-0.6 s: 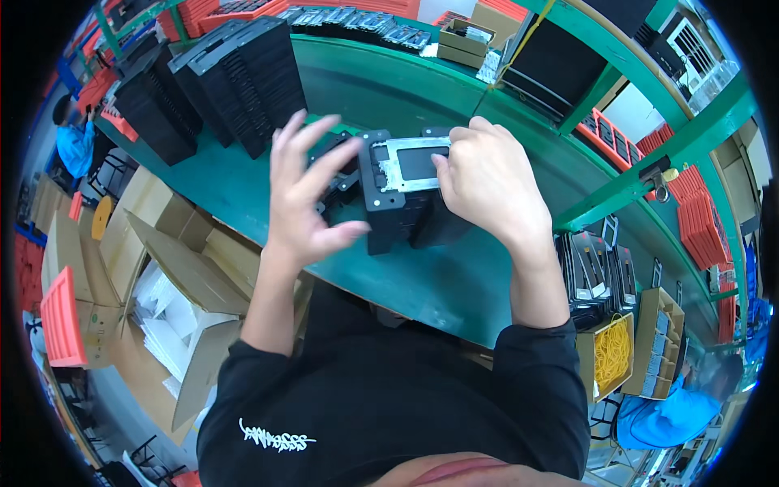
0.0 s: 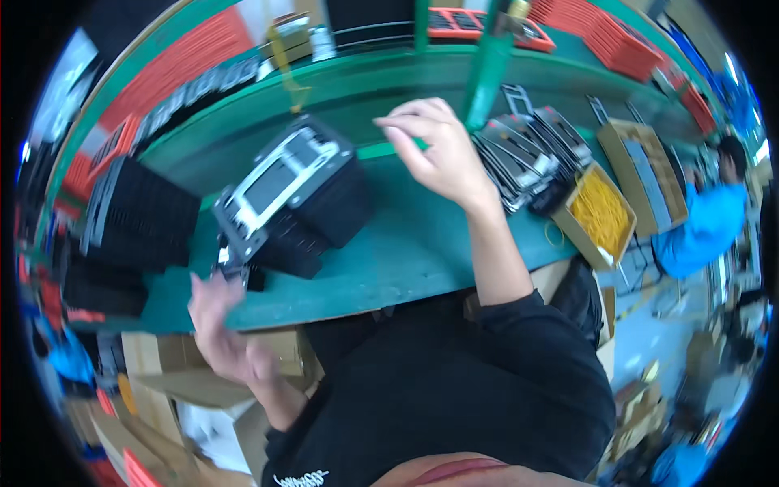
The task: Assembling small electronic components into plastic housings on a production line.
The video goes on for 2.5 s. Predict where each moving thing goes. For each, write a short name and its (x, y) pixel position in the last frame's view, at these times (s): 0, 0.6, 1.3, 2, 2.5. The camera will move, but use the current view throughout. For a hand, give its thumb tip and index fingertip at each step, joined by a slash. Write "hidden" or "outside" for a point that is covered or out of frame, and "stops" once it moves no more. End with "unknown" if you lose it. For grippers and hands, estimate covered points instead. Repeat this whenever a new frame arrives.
black phone display panel: (512, 156) (498, 177) (394, 280) (271, 262) (226, 193)
left hand: (262, 337)/(224, 294) (405, 318)/(410, 288) (408, 309)/(383, 264) (245, 298)/(295, 235) (237, 249)/(203, 178)
right hand: (389, 139)/(389, 125) (502, 190)/(503, 172) (400, 274)/(397, 270) (327, 239)/(288, 211) (335, 182)/(308, 171)

